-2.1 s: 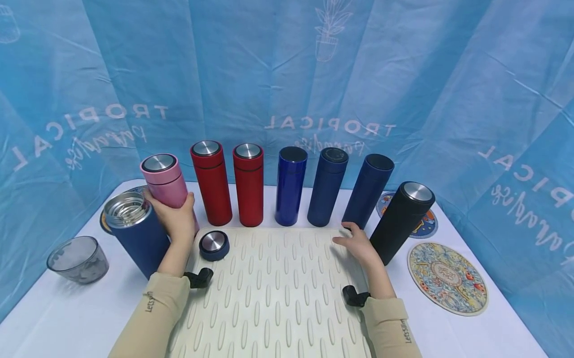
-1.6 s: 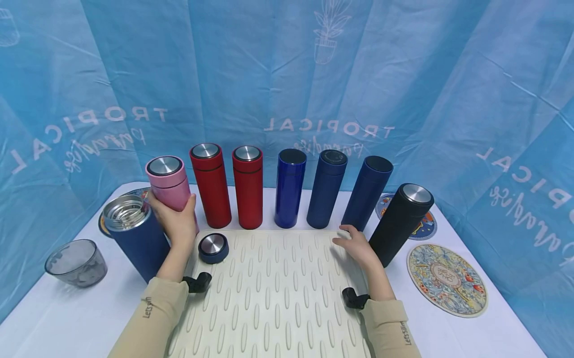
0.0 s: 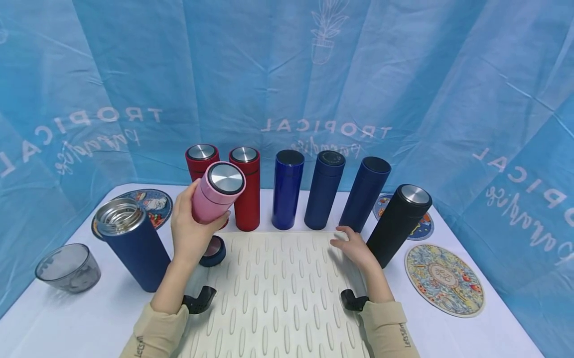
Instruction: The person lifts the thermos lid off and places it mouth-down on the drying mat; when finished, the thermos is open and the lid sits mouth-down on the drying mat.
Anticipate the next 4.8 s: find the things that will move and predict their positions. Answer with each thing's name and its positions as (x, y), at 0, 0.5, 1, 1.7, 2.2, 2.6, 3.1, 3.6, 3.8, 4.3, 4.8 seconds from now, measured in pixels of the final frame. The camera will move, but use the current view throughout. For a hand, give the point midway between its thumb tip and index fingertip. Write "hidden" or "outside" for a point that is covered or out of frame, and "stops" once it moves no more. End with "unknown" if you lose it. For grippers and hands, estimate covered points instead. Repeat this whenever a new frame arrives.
pink thermos body: (208, 206) (214, 213) (226, 227) (240, 239) (239, 241) (236, 241) stops
pink thermos lid with steel top: (224, 182) (252, 196) (282, 223) (298, 242) stops
left hand: (208, 198) (226, 207) (249, 224) (267, 240) (266, 242) stops
right hand: (328, 234) (323, 230) (310, 218) (290, 230) (290, 234) (287, 238) (285, 241) (290, 232) (290, 233) (288, 235) (293, 229)

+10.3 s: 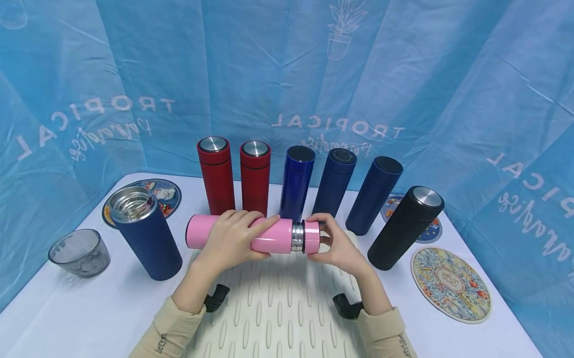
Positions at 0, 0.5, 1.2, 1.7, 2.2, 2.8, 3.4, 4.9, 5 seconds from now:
pink thermos body: (242, 234) (241, 232) (220, 198) (196, 194) (188, 197) (179, 197) stops
pink thermos lid with steel top: (311, 237) (317, 233) (315, 234) (314, 235) (313, 236) (312, 236) (306, 234) (249, 240) (249, 240)
left hand: (268, 237) (266, 233) (224, 191) (198, 184) (184, 186) (169, 184) stops
right hand: (302, 237) (308, 234) (307, 234) (305, 235) (304, 236) (303, 236) (297, 233) (240, 237) (239, 238)

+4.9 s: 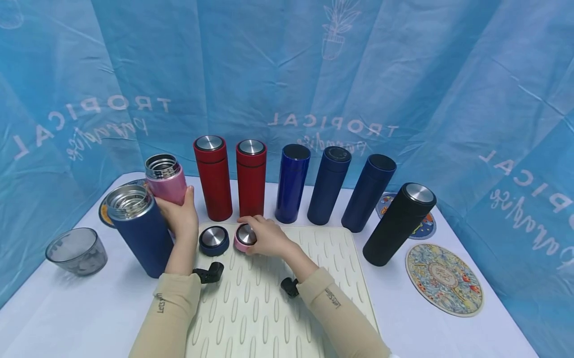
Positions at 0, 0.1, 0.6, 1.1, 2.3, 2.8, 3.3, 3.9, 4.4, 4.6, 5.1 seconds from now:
right hand: (236, 235) (236, 235) (233, 238) (236, 234) (314, 218) (331, 222) unknown

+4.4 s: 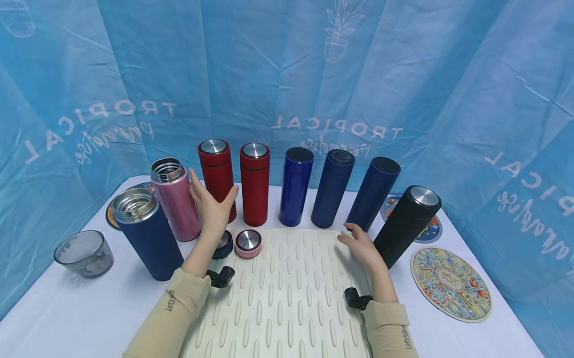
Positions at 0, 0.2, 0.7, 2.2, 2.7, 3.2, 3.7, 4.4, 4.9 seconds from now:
red thermos body: (220, 188) (220, 188) (220, 190) (221, 188) (220, 191) (224, 198) (224, 203) (239, 220) (244, 227)
red thermos lid with steel top: (213, 151) (213, 151) (213, 151) (218, 157) (220, 165) (234, 180) (258, 195) (293, 219) (304, 232)
left hand: (209, 177) (209, 174) (211, 170) (216, 174) (217, 179) (223, 191) (235, 200) (262, 218) (271, 229)

